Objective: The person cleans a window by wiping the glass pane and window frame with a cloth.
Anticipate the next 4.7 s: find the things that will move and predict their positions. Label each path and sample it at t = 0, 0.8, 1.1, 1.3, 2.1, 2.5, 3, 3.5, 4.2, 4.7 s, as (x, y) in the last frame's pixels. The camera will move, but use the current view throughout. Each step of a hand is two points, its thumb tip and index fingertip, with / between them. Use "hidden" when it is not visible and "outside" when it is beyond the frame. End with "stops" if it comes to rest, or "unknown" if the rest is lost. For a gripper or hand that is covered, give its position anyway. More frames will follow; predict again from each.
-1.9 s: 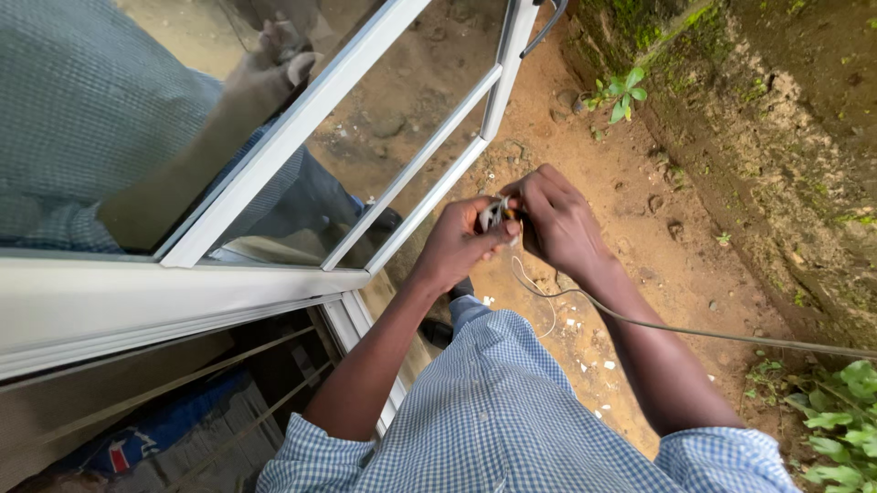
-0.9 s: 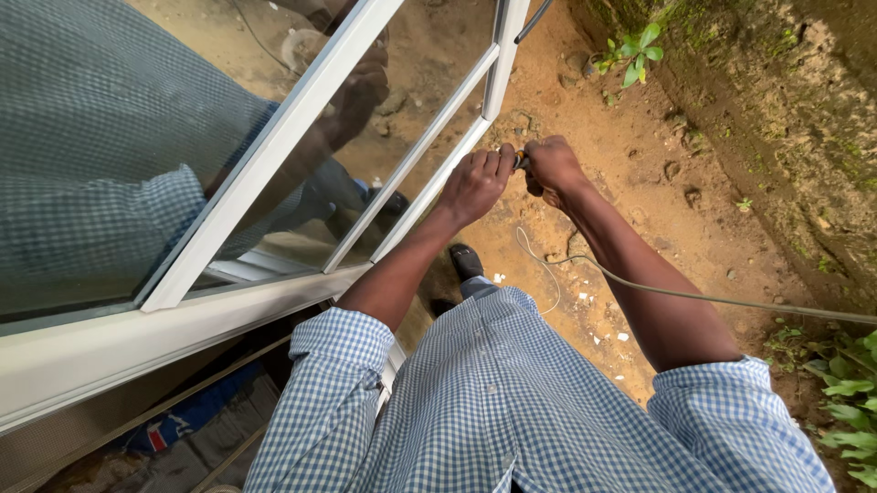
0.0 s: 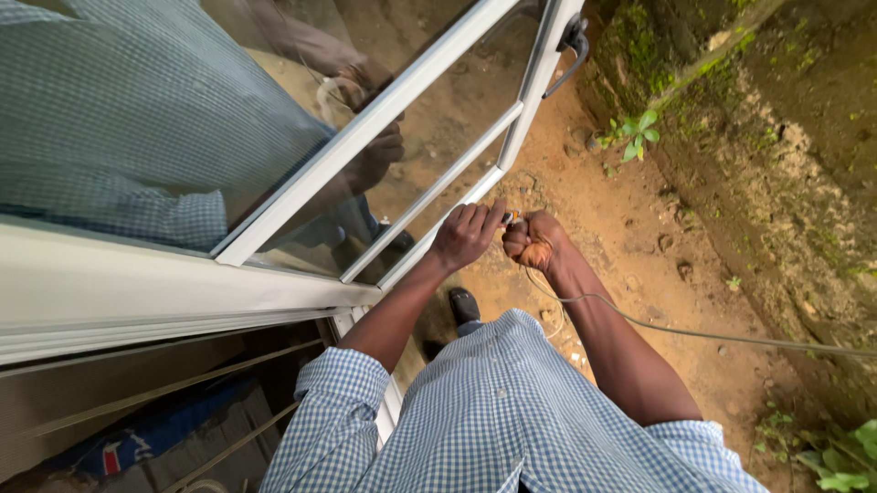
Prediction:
crumpled beige patterned cloth: (508, 219) (483, 165) (447, 167) (444, 177) outside outside outside outside outside outside
left hand: (499, 221)/(500, 199) (471, 188)/(464, 161) (442, 192)/(430, 165) (422, 195)/(426, 177) (338, 62)/(331, 42) outside outside outside outside outside
right hand: (514, 214)/(504, 218) (507, 162)/(499, 171) (458, 176)/(462, 164) (458, 170)/(452, 145) outside outside outside outside outside outside

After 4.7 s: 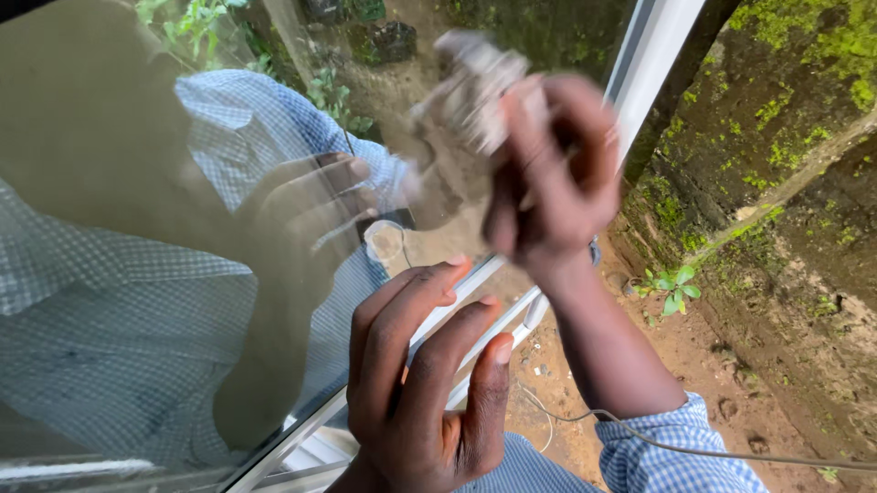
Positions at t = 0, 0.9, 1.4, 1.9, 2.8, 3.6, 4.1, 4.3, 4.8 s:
crumpled beige patterned cloth: (491, 93) (534, 28) (529, 36) (424, 56) (186, 100) (276, 267) (276, 299) (140, 426) (306, 313)
left hand: (500, 331)/(479, 300) (496, 335)/(463, 285) (506, 327)/(485, 277) (464, 335)/(453, 308) (329, 391)/(305, 376) (311, 364)/(276, 316) (298, 331)/(238, 331) (205, 410)/(86, 444) (351, 347)/(303, 329)
right hand: (511, 137)/(515, 92) (542, 76)/(548, 40) (532, 89)/(556, 36) unknown

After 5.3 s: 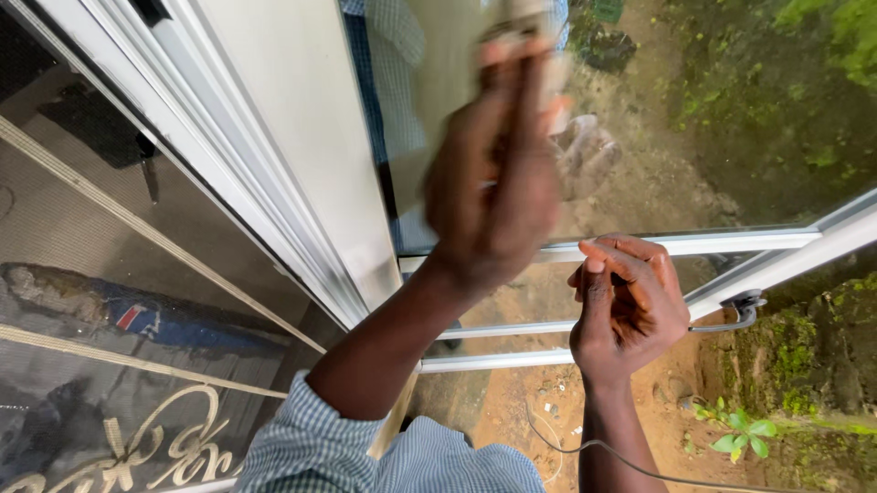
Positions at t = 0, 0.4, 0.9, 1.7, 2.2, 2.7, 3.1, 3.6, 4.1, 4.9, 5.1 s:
crumpled beige patterned cloth: (528, 41) (691, 80) (801, 55) (787, 186) (650, 127) (684, 237) (483, 223) (641, 211) (445, 229) (374, 245) (358, 242)
left hand: (542, 120)/(534, 76) (616, 155)/(644, 122) (687, 109)/(759, 68) (735, 210)/(760, 197) (644, 185)/(671, 162) (655, 261)/(672, 243) (470, 245)/(484, 225) (607, 255)/(628, 224) (452, 242)/(435, 218) (360, 262)/(347, 241) (350, 257)/(340, 242)
right hand: (599, 251)/(590, 243) (642, 256)/(634, 247) (680, 259)/(670, 252) (753, 321)/(745, 313) (782, 354)/(775, 346) (726, 326)/(722, 317) (740, 335)/(732, 331) (617, 281)/(612, 274) (588, 298)/(579, 290) (462, 304)/(451, 296) (449, 311)/(438, 302)

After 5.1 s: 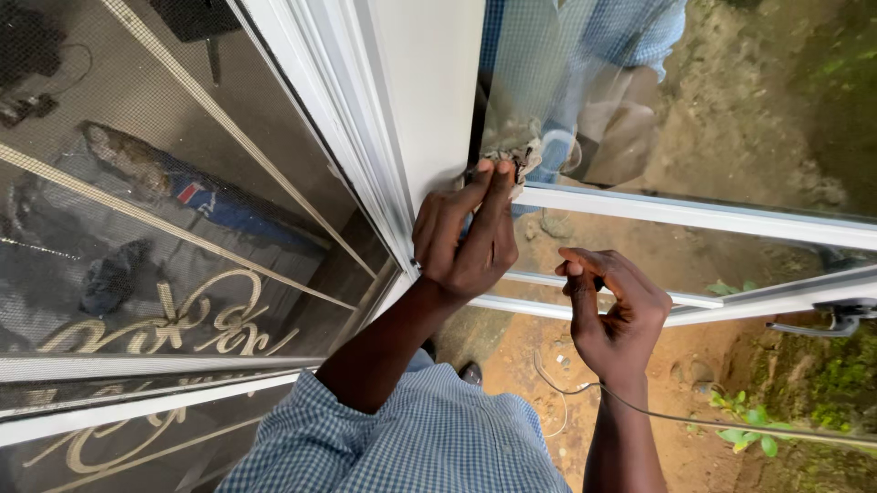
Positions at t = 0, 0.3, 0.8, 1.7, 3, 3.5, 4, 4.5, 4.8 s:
crumpled beige patterned cloth: (513, 164) (554, 12) (493, 157) (578, 127) (747, 122) (704, 128) outside outside (682, 50)
left hand: (491, 180)/(501, 160) (486, 86)/(520, 35) (476, 187)/(480, 154) (532, 159)/(569, 140) (703, 180)/(733, 169) (654, 179)/(689, 164) (806, 131)/outside outside (595, 90)/(682, 14)
right hand: (573, 261)/(564, 249) (544, 255)/(537, 243) (509, 245)/(502, 234) (693, 245)/(691, 231) (733, 282)/(724, 276) (753, 274)/(745, 264) (691, 253)/(685, 247) (639, 226)/(633, 213) (618, 220)/(611, 212)

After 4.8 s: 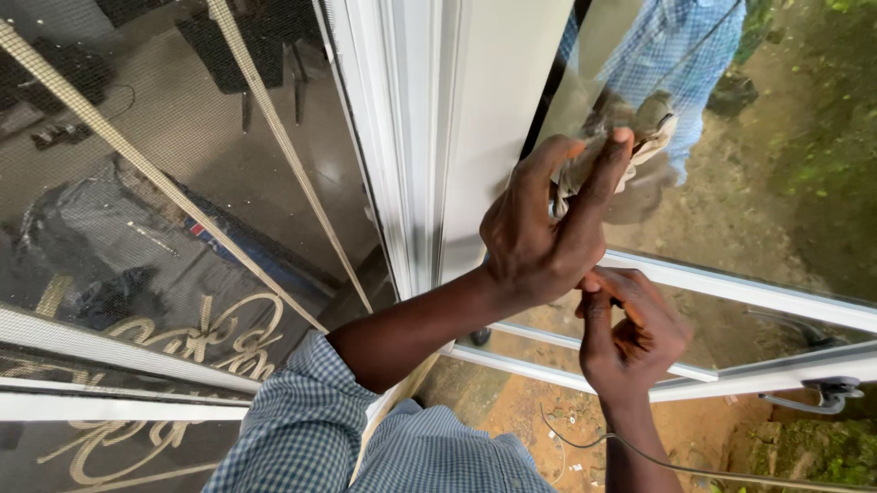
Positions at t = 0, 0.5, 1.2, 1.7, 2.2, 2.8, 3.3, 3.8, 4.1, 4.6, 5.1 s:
crumpled beige patterned cloth: (630, 148) (645, 0) (576, 107) outside outside outside outside outside outside outside outside
left hand: (572, 170)/(623, 125) (572, 43)/outside (547, 104)/(559, 68) outside outside outside outside outside outside outside outside
right hand: (594, 277)/(588, 269) (564, 271)/(556, 256) (528, 274)/(526, 262) (533, 271)/(529, 255) (580, 241)/(573, 230) (612, 224)/(604, 215) (768, 251)/(763, 237) (869, 247)/(853, 240) outside outside outside

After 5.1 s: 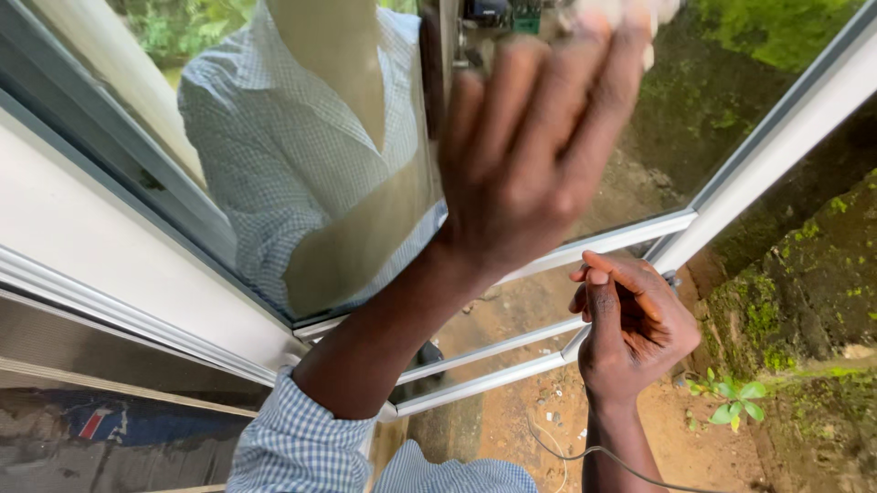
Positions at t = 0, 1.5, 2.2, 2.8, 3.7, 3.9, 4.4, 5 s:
crumpled beige patterned cloth: (623, 16) (339, 266) (647, 191) (386, 323) (266, 345) (289, 322) (338, 309) (301, 303)
left hand: (585, 73)/(610, 32) (359, 291)/(343, 274) (654, 225)/(634, 223) (384, 342)/(383, 326) (267, 359)/(263, 346) (304, 344)/(297, 329) (341, 344)/(335, 323) (302, 323)/(294, 314)
right hand: (599, 265)/(593, 251) (617, 306)/(608, 297) (668, 306)/(662, 294) (575, 320)/(568, 311) (402, 336)/(402, 333) (408, 335)/(405, 333) (473, 327)/(470, 319) (393, 318)/(385, 308)

